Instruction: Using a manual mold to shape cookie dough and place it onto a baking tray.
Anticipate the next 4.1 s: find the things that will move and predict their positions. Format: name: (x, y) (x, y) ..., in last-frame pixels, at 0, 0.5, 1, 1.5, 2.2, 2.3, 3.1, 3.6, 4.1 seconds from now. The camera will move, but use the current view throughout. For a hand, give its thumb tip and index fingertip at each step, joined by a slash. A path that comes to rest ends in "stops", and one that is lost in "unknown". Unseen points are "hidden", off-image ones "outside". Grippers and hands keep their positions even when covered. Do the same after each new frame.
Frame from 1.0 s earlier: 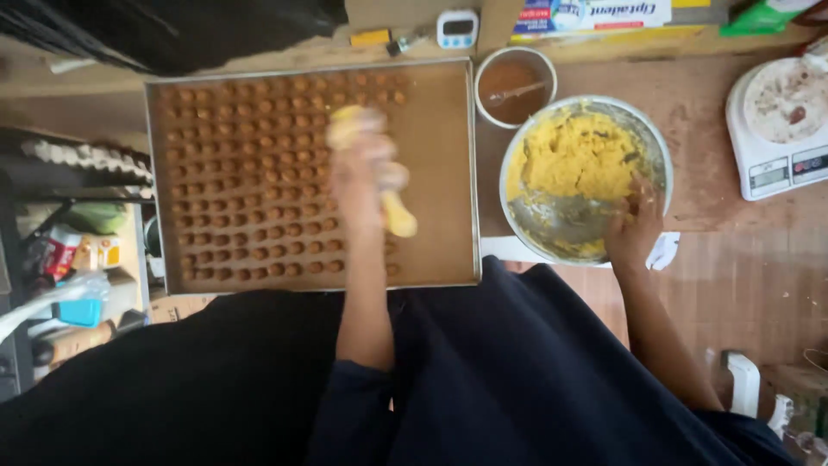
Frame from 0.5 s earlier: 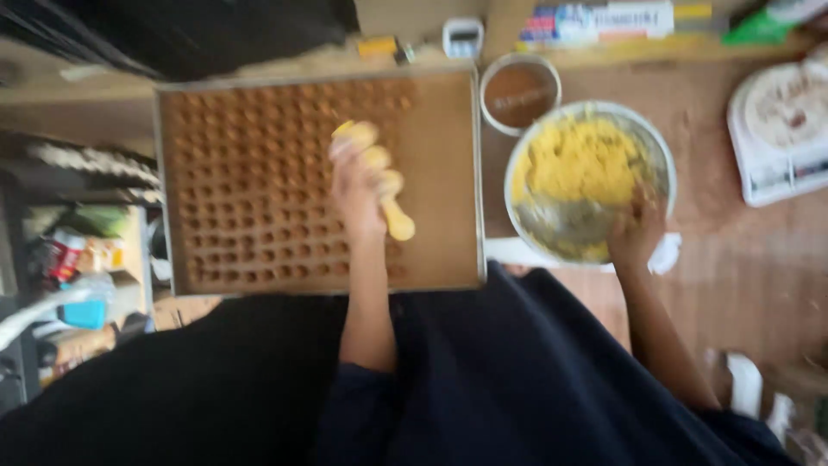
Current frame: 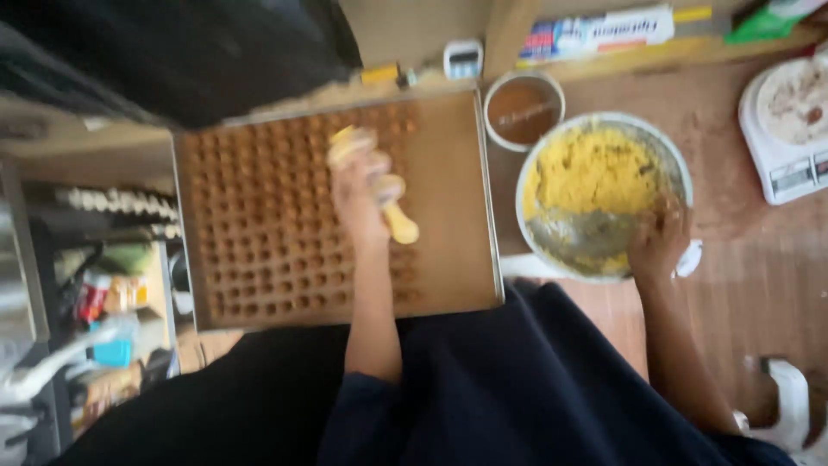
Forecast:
yellow plastic dough ball mold: (375, 179) (383, 172) (386, 171) (360, 164) (387, 157) (396, 160) (382, 175) (387, 178) (393, 178)
left hand: (357, 147)/(364, 138) (363, 153)/(367, 144) (363, 141)/(367, 128) (353, 139)/(361, 126) (364, 129)/(370, 120) (381, 135)/(382, 124) (360, 137)/(361, 135) (369, 155)/(374, 141) (367, 151)/(373, 140)
right hand: (646, 206)/(658, 184) (646, 204)/(657, 181) (652, 201)/(660, 182) (651, 200)/(660, 181) (651, 202)/(658, 182) (651, 201)/(656, 183) (609, 182)/(620, 167) (485, 136)/(484, 119) (482, 133)/(483, 116)

